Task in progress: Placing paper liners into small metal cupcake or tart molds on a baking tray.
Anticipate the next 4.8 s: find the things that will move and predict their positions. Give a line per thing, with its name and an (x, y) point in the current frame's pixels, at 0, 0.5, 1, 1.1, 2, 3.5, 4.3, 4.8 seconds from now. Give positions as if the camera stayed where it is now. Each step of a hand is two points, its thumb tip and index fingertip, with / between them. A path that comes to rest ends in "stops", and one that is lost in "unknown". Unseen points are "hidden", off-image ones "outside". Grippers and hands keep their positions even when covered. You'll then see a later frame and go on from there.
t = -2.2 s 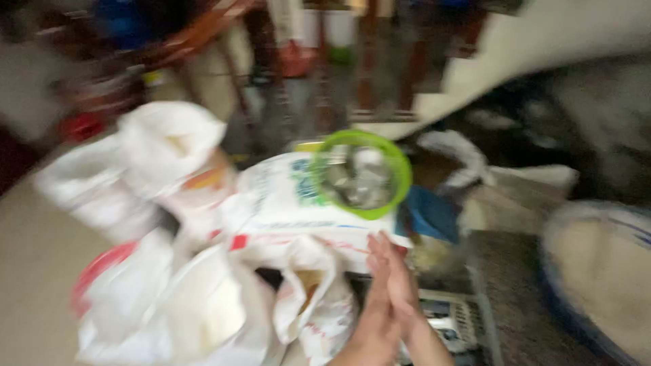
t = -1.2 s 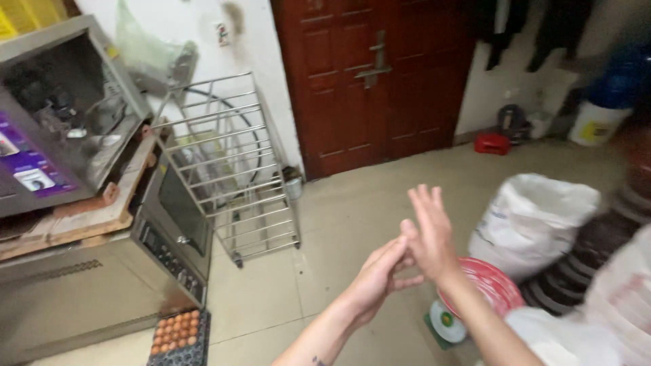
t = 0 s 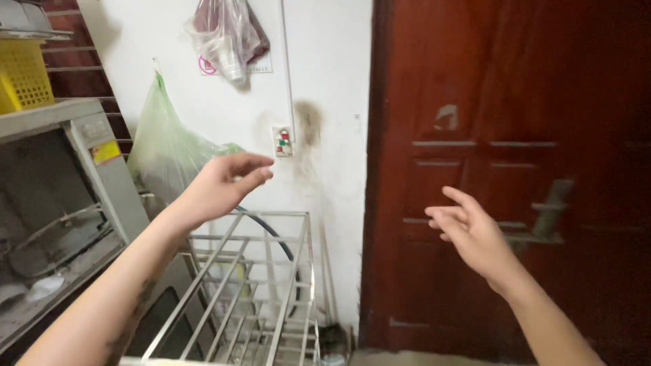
small stack of white paper liners: hidden hidden hidden hidden (204, 21) hidden (447, 92) (594, 227)
plastic sleeve of paper liners: (232, 63) (232, 63) (232, 63) (232, 63) (234, 62) (278, 64) (498, 148) outside
clear plastic bag: (224, 39) (224, 39) (224, 29) (226, 32) (229, 31) (267, 37) hidden hidden
left hand: (266, 174)/(272, 162) (243, 65)/(241, 58) (203, 12)/(210, 7) (217, 26)/(214, 20) (204, 17)/(208, 7) outside/(287, 4) (440, 109)/(460, 94) (573, 228)/(597, 224)
right hand: (441, 216)/(448, 190) (369, 132)/(368, 122) (310, 110)/(304, 103) (290, 101)/(286, 98) (256, 72)/(248, 75) (309, 60)/(278, 68) (502, 152)/(510, 142) outside

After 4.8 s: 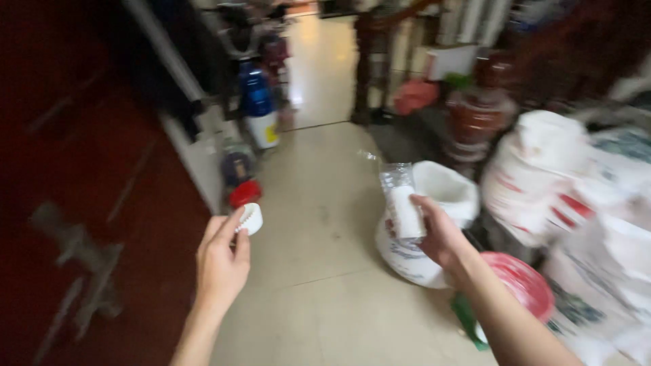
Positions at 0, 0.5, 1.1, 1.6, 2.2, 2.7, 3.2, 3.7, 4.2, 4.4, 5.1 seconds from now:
small stack of white paper liners: (249, 218) (537, 210) outside outside outside outside outside outside outside outside outside
plastic sleeve of paper liners: (404, 207) outside outside outside outside outside outside outside stops
left hand: (243, 235)/(246, 213) (523, 223)/(528, 214) outside outside outside outside outside outside outside outside outside
right hand: (417, 200)/(398, 201) outside outside outside outside outside outside outside outside outside outside

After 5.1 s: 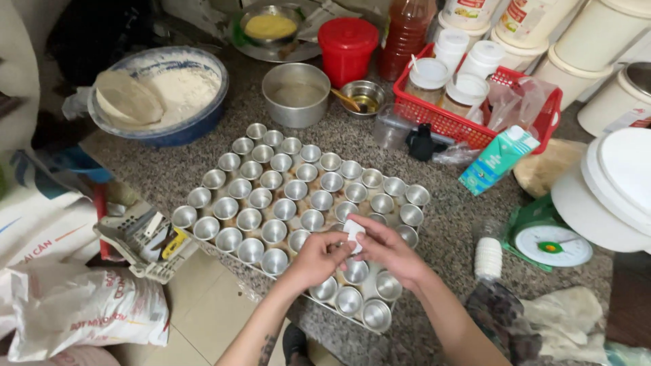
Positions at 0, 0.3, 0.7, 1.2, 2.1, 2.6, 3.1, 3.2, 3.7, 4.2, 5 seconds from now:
small stack of white paper liners: (353, 234) (370, 235) (393, 219) (414, 213) (327, 207) (257, 166) (270, 156) (272, 156) (276, 154) (275, 152) (248, 152)
white paper liner: hidden hidden hidden hidden hidden hidden (230, 129) (239, 125) (255, 132) (258, 135) (252, 131)
left hand: (350, 245)/(357, 241) (368, 248)/(375, 248) (390, 229)/(395, 229) (415, 233)/(417, 228) (322, 218)/(322, 219) (252, 180)/(251, 179) (234, 142)/(237, 143) (240, 137)/(242, 140) (250, 142)/(254, 142) (254, 143)/(257, 143) (240, 157)/(240, 160)
right hand: (358, 236)/(350, 217) (376, 236)/(368, 219) (400, 221)/(393, 203) (424, 210)/(416, 201) (330, 204)/(326, 193) (253, 172)/(262, 160) (268, 149)/(278, 151) (272, 148)/(279, 151) (275, 147)/(279, 149) (274, 145)/(281, 146) (250, 151)/(255, 148)

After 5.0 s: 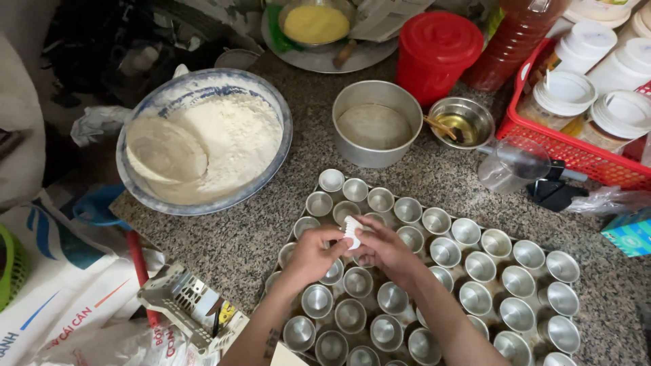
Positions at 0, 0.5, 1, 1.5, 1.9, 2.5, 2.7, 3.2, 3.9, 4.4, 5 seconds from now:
small stack of white paper liners: (353, 231) (349, 233) (351, 231) (351, 233) (361, 235) (373, 230) (369, 233) (375, 230) (375, 232) (356, 240) (354, 245)
white paper liner: hidden hidden hidden hidden (327, 219) (279, 211) (279, 212) (319, 196) (320, 200) stops
left hand: (349, 244)/(350, 249) (345, 251)/(347, 252) (349, 251)/(343, 244) (354, 255)/(347, 248) (323, 231)/(326, 228) (270, 217)/(276, 199) (277, 218)/(269, 205) (318, 217)/(319, 211) (315, 210)/(320, 210) (357, 256)/(358, 251) (351, 266)/(352, 257)
right hand: (356, 230)/(353, 216) (354, 232)/(349, 216) (348, 236)/(348, 214) (348, 240)/(349, 218) (357, 233)/(363, 220) (375, 223)/(375, 216) (371, 226)/(370, 220) (379, 225)/(379, 218) (377, 227)/(376, 218) (350, 241)/(351, 228) (346, 249)/(346, 231)

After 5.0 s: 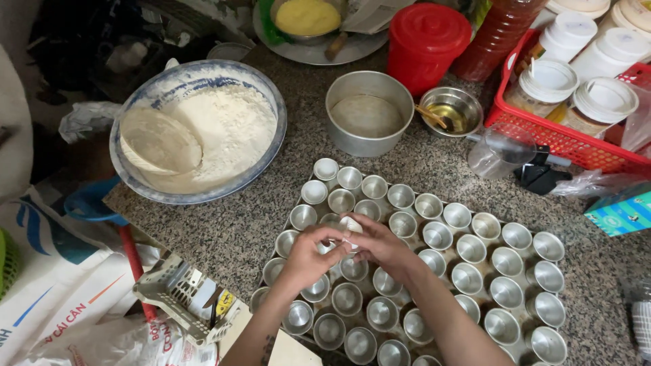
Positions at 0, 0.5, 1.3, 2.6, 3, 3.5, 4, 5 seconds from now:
small stack of white paper liners: (350, 228) (351, 232) (357, 232) (321, 257) (322, 260) (323, 256) (324, 255) (339, 252)
white paper liner: hidden (334, 228) (303, 216) stops
left hand: (348, 248)/(349, 240) (330, 243)/(328, 238) (303, 228)/(304, 227) (323, 278)/(320, 277) (319, 277)/(320, 281) (329, 280)/(322, 275) (324, 270)/(317, 266) (289, 252)/(292, 251)
right hand: (343, 232)/(342, 216) (345, 232)/(347, 216) (355, 228)/(356, 219) (319, 266)/(317, 242) (319, 266)/(318, 241) (319, 267)/(318, 241) (317, 260)/(319, 237) (334, 249)/(341, 238)

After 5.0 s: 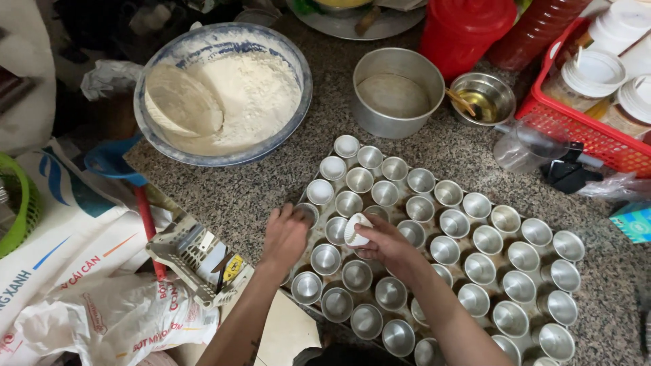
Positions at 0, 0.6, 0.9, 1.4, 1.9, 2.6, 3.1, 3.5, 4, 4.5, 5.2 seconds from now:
small stack of white paper liners: (357, 230) (342, 232) (342, 237) (339, 234) (340, 239) (343, 241) (331, 243) (319, 247) (314, 258) (321, 258) (328, 258)
white paper liner: hidden hidden hidden hidden (288, 229) (288, 244) stops
left hand: (306, 225)/(308, 225) (341, 249)/(344, 248) (338, 253)/(338, 257) (339, 256)/(340, 252) (293, 244)/(296, 242) (291, 256)/(294, 256) (308, 260)/(313, 244) (318, 267)/(320, 267) (322, 275)/(317, 275) (325, 279)/(319, 275) (278, 291)/(279, 293)
right hand: (353, 226)/(359, 217) (337, 233)/(336, 216) (338, 242)/(336, 219) (333, 246)/(331, 217) (335, 242)/(336, 222) (340, 240)/(341, 224) (326, 243)/(329, 225) (314, 253)/(312, 229) (311, 266)/(310, 237) (309, 269)/(310, 238) (319, 258)/(321, 239)

